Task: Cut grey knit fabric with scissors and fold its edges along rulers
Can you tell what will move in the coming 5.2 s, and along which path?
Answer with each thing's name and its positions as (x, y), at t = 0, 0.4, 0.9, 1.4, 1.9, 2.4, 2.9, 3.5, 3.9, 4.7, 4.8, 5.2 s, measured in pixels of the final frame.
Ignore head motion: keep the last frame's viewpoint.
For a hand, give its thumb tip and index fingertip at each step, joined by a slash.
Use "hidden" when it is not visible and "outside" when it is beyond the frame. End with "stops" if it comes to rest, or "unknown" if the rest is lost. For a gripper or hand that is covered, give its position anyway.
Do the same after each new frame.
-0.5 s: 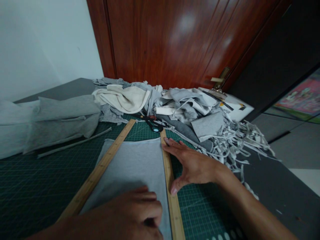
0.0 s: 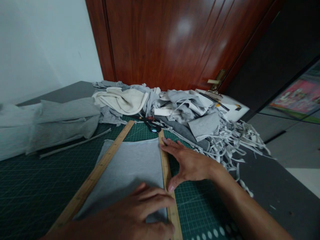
light blue round tailor's chalk: (154, 131) (154, 131) (154, 131) (154, 131) (154, 131) (151, 132) hidden hidden hidden (151, 170) (152, 169) (156, 142)

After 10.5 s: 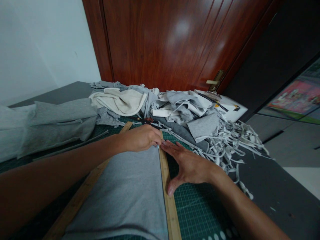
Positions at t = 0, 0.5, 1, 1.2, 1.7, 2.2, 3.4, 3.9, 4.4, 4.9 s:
light blue round tailor's chalk: (158, 146) (157, 145) (158, 154) (158, 148) (159, 159) (160, 167) (160, 170) (159, 171) (160, 169) (158, 162)
left hand: (158, 141)/(158, 149) (158, 141)/(159, 149) (158, 150)/(159, 158) (157, 142)/(158, 151) (158, 153)/(157, 164) (159, 159)/(154, 172) (157, 163)/(156, 174) (158, 164)/(153, 177) (158, 160)/(157, 174) (159, 155)/(159, 167)

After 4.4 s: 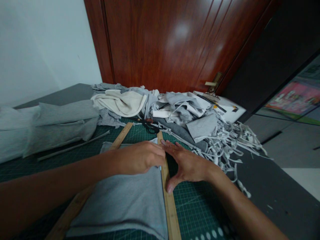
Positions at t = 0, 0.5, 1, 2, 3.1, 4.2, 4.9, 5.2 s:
wooden ruler: (166, 179) (165, 179) (166, 179) (166, 182) (168, 194) (165, 179) stops
light blue round tailor's chalk: (159, 167) (158, 161) (159, 165) (161, 182) (162, 193) hidden hidden hidden
left hand: (158, 159)/(157, 172) (159, 154)/(159, 166) (160, 159)/(158, 171) (161, 173)/(161, 188) (165, 186)/(164, 199) unknown

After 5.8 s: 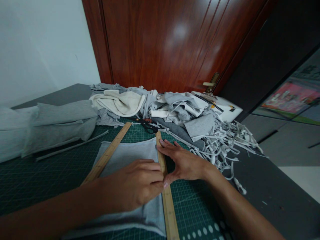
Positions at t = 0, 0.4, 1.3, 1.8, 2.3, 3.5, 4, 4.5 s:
wooden ruler: (165, 177) (166, 185) (165, 178) (167, 179) (166, 173) (165, 175) (169, 185) (168, 193)

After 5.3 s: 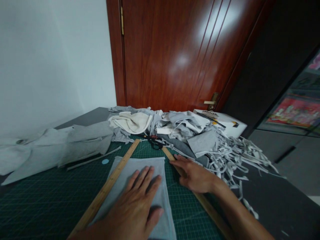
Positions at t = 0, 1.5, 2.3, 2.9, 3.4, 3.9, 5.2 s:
grey knit fabric square: (138, 193) (157, 207) (149, 217) (145, 206) (149, 214) (141, 211) (142, 202)
wooden ruler: (193, 187) (194, 175) stops
right hand: (181, 182)/(170, 162) (195, 191)/(192, 193) (173, 217)/(178, 221) outside (175, 236)/(171, 230) (175, 238)/(166, 238) (163, 239)/(154, 165)

